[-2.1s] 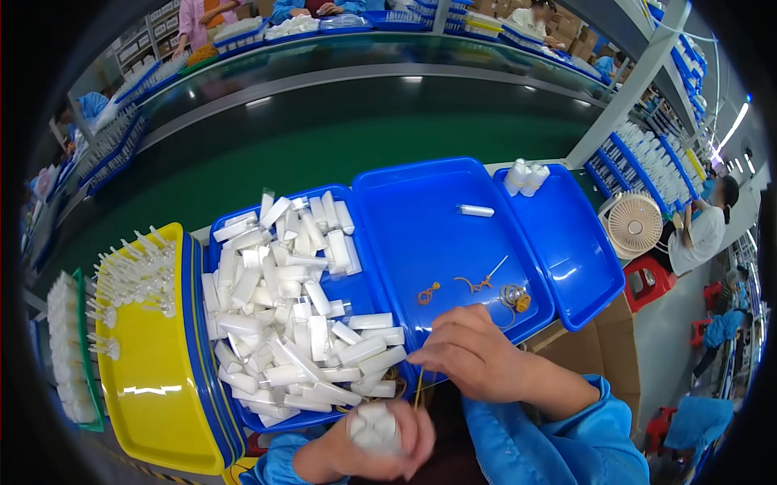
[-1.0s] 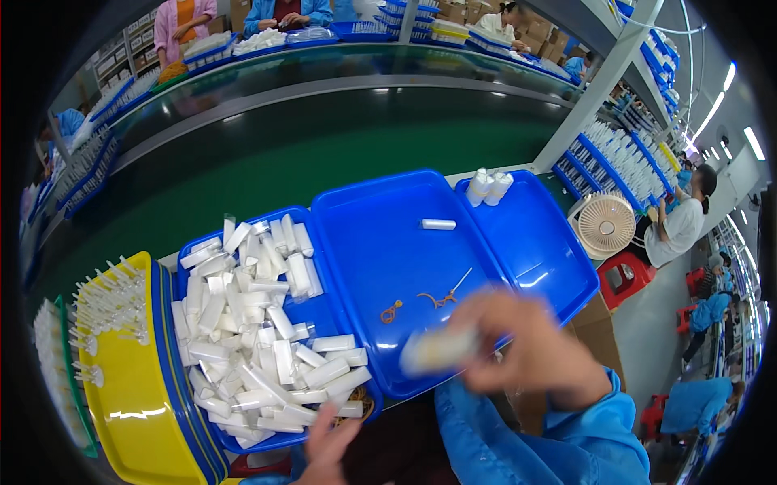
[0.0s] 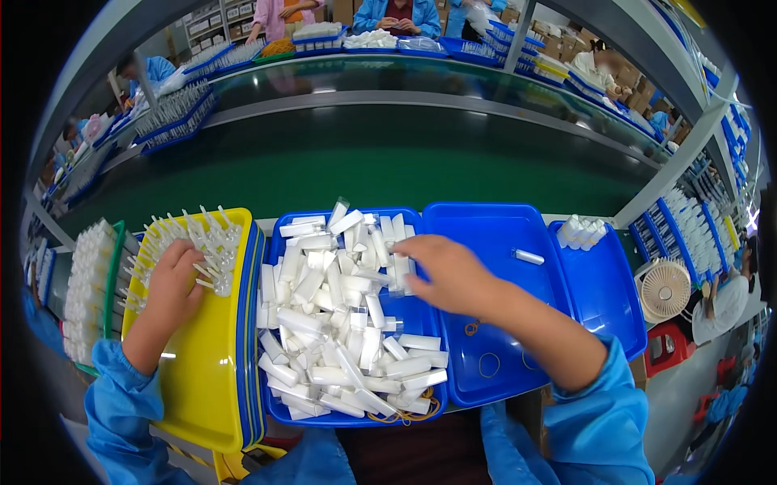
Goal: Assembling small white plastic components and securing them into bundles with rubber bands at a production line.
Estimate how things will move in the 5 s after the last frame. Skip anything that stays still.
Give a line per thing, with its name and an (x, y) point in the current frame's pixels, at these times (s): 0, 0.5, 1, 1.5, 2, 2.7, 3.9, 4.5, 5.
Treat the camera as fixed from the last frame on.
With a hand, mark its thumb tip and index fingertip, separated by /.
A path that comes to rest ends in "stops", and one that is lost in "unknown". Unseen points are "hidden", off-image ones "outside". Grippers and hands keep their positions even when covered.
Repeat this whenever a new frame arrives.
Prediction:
white pronged tube holder: hidden (221, 261) (381, 449) (410, 436) (395, 443) (335, 427) (392, 455) (354, 420) (388, 422)
white plastic tube: hidden (390, 290) (440, 376) (443, 378) (420, 414) (345, 409) (412, 456) (379, 405) (404, 411)
white plastic tube: hidden hidden hidden hidden hidden (329, 312) (425, 417) (358, 405) (382, 402)
left hand: (200, 280)/(197, 264) (224, 288)/(225, 272) (375, 468)/(379, 464) (401, 450)/(403, 446) (389, 447)/(386, 443) (339, 445)/(316, 434) (373, 464)/(377, 468) (356, 447)/(333, 431) (382, 450)/(374, 440)
right hand: (411, 275)/(401, 250) (397, 297)/(387, 282) (442, 363)/(428, 324) (449, 360)/(428, 326) (422, 406)/(403, 361) (345, 311)/(334, 302) (433, 436)/(402, 429) (378, 311)/(327, 293) (377, 333)/(379, 280)

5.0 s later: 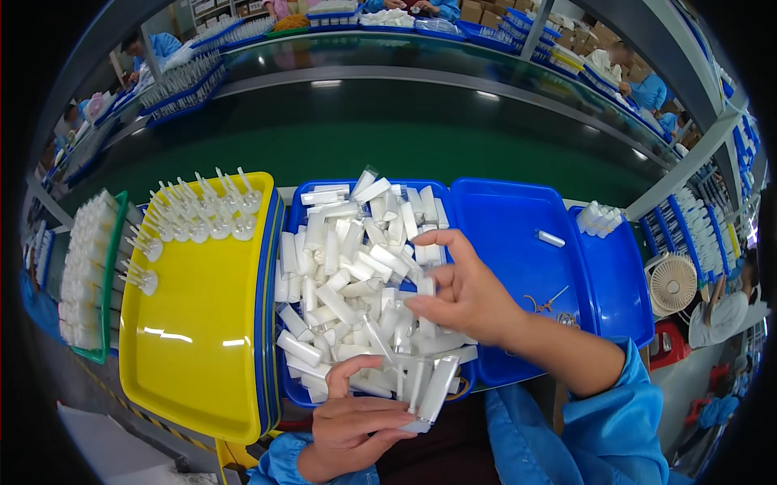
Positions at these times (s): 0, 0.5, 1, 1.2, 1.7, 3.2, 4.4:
white pronged tube holder: (421, 401) (437, 392) (438, 388) (445, 394) (405, 379) (462, 416) (462, 421)
white plastic tube: (438, 389) (454, 383) (453, 384) (460, 399) hidden hidden hidden
white plastic tube: (415, 380) (430, 374) (429, 375) (435, 380) hidden hidden hidden
white plastic tube: (426, 303) (456, 315) (458, 334) (473, 354) (406, 369) hidden hidden
left hand: (414, 431)/(408, 422) (430, 421)/(429, 415) (429, 419)/(430, 410) (426, 426)/(433, 422) (404, 410)/(383, 402) (437, 456)/(444, 447) (468, 455)/(464, 433)
right hand: (411, 306)/(412, 250) (438, 291)/(434, 279) (455, 326)/(442, 311) (464, 341)/(465, 335) (410, 331)/(392, 304) (490, 391)/(482, 380) (550, 332)/(550, 323)

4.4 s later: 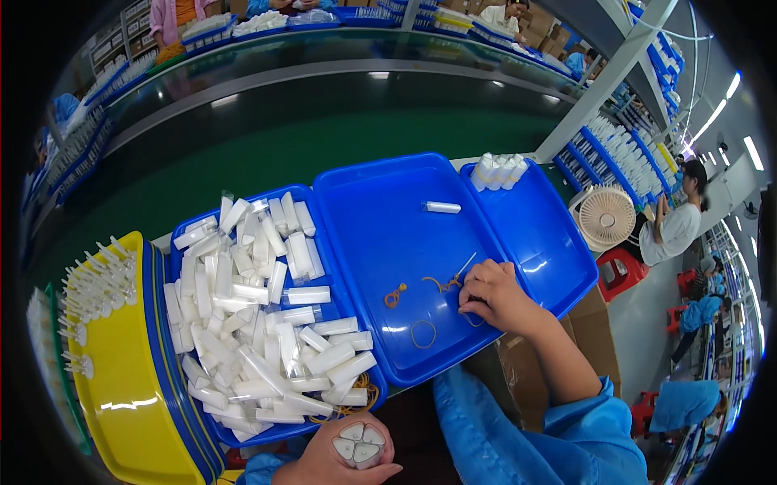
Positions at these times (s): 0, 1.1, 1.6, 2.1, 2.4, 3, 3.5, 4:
white pronged tube holder: (359, 445) (351, 482) (314, 407) (380, 406) (374, 393) (375, 405) (537, 168) (521, 177)
orange rubber band: (474, 310) (411, 440) (375, 440) (378, 411) (380, 394) (375, 407) hidden hidden
left hand: (400, 467)/(386, 447) outside (363, 421)/(299, 339) (388, 416)/(329, 357) (408, 436)/(270, 364) (406, 427)/(293, 367) outside (127, 417)/(120, 396)
right hand: (468, 308)/(464, 299) (434, 416)/(431, 410) (462, 480)/outside (383, 427)/(370, 388) (411, 423)/(400, 414) (420, 419)/(402, 421) (539, 159)/(547, 151) (417, 335)/(410, 327)

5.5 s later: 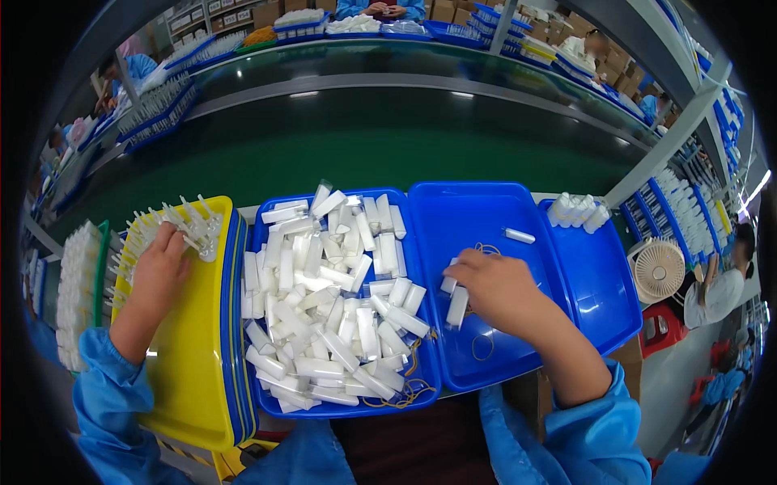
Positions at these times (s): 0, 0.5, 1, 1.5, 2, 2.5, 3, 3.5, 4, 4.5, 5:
white pronged tube holder: (177, 227) (219, 434) (421, 402) (415, 414) (398, 428) (378, 413) (408, 406) (411, 423) (392, 432) (376, 404) (408, 405)
white plastic tube: (450, 278) (494, 277) (456, 340) (458, 367) (426, 406) (387, 395) (426, 393) (432, 418) hidden hidden hidden
white plastic tube: hidden hidden hidden hidden hidden (388, 307) (434, 340) (441, 375) (410, 416) (382, 388) (403, 393)
white plastic tube: hidden hidden hidden hidden hidden hidden hidden hidden hidden (394, 305) (428, 344)
left hand: (185, 257)/(184, 243) (226, 466)/(207, 453) (414, 423)/(422, 423) (406, 427)/(412, 429) (389, 431)/(388, 420) (383, 431)/(376, 423) (404, 424)/(409, 424) (401, 441)/(407, 447) (390, 447)/(379, 433) (374, 432)/(367, 423) (397, 422)/(399, 429)
right hand: (472, 287)/(456, 272) (484, 289)/(479, 258) (452, 336)/(448, 282) (460, 356)/(446, 312) (425, 404)/(411, 356) (418, 329)/(403, 304) (438, 318)/(414, 300) (441, 370)/(438, 361) (407, 419)/(396, 402) (401, 334)/(394, 300) (428, 329)/(403, 303)

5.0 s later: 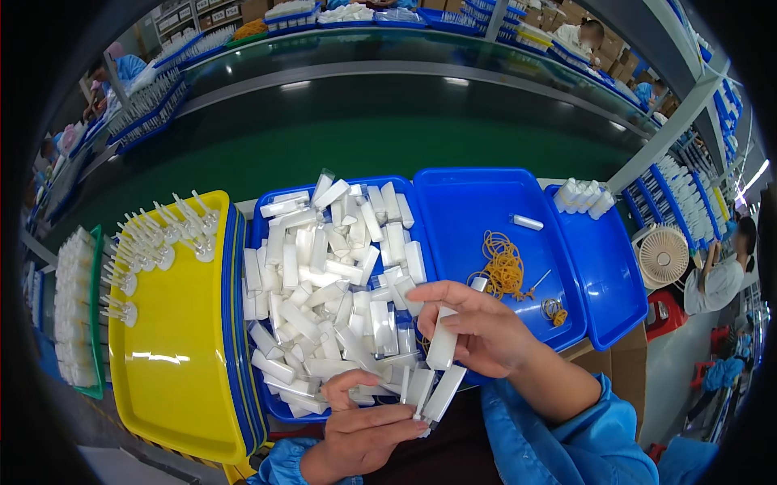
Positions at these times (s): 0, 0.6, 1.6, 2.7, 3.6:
white pronged tube holder: (425, 403) (433, 412) (403, 392) (435, 402) (422, 426)
white plastic tube: (443, 338) (463, 367) (407, 379) hidden hidden
white plastic tube: hidden hidden (409, 303) (447, 380) hidden
left hand: (414, 420)/(418, 428) (410, 438)/(424, 439) (403, 425)/(399, 419) (426, 437)/(431, 433) (458, 462)/(455, 426)
right hand: (443, 323)/(415, 296) (468, 349)/(458, 351) (409, 317)/(412, 299) (443, 367)/(417, 335) (474, 280)/(472, 272)

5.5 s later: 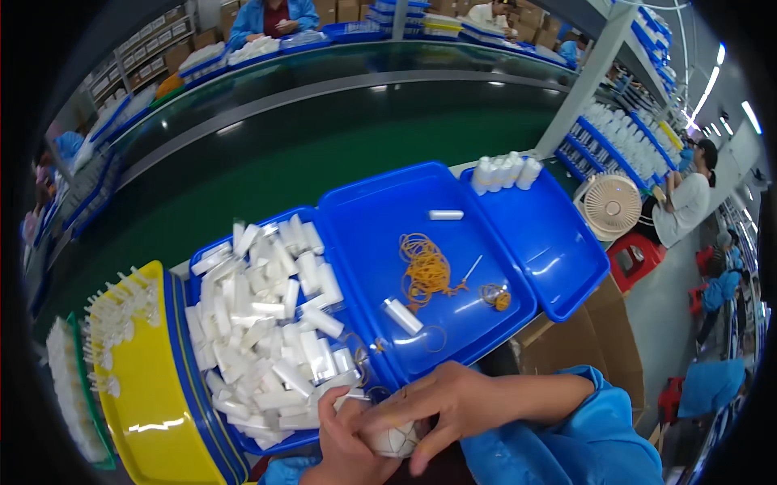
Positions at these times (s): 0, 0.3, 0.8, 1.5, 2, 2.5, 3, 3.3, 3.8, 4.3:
white pronged tube holder: (391, 434) (453, 313) (542, 164) (536, 163) stops
white pronged tube holder: hidden hidden hidden hidden (113, 317) (186, 361) (360, 408) (367, 403) (366, 404) (358, 439)
white plastic tube: (446, 215) (446, 215) (446, 215) (446, 215) (446, 215) (461, 214) (384, 342) (379, 341) (377, 351) (357, 425)
left hand: (416, 431)/(375, 402) (360, 458)/(354, 438) unknown
right hand: (412, 456)/(364, 424) (482, 330)/(475, 295) (536, 163)/(542, 156) (544, 161)/(542, 169) (529, 170)/(530, 171) (460, 225)/(453, 200) (387, 343)/(378, 294) (379, 332)/(363, 297) (387, 344)/(369, 298) (367, 415)/(332, 383)

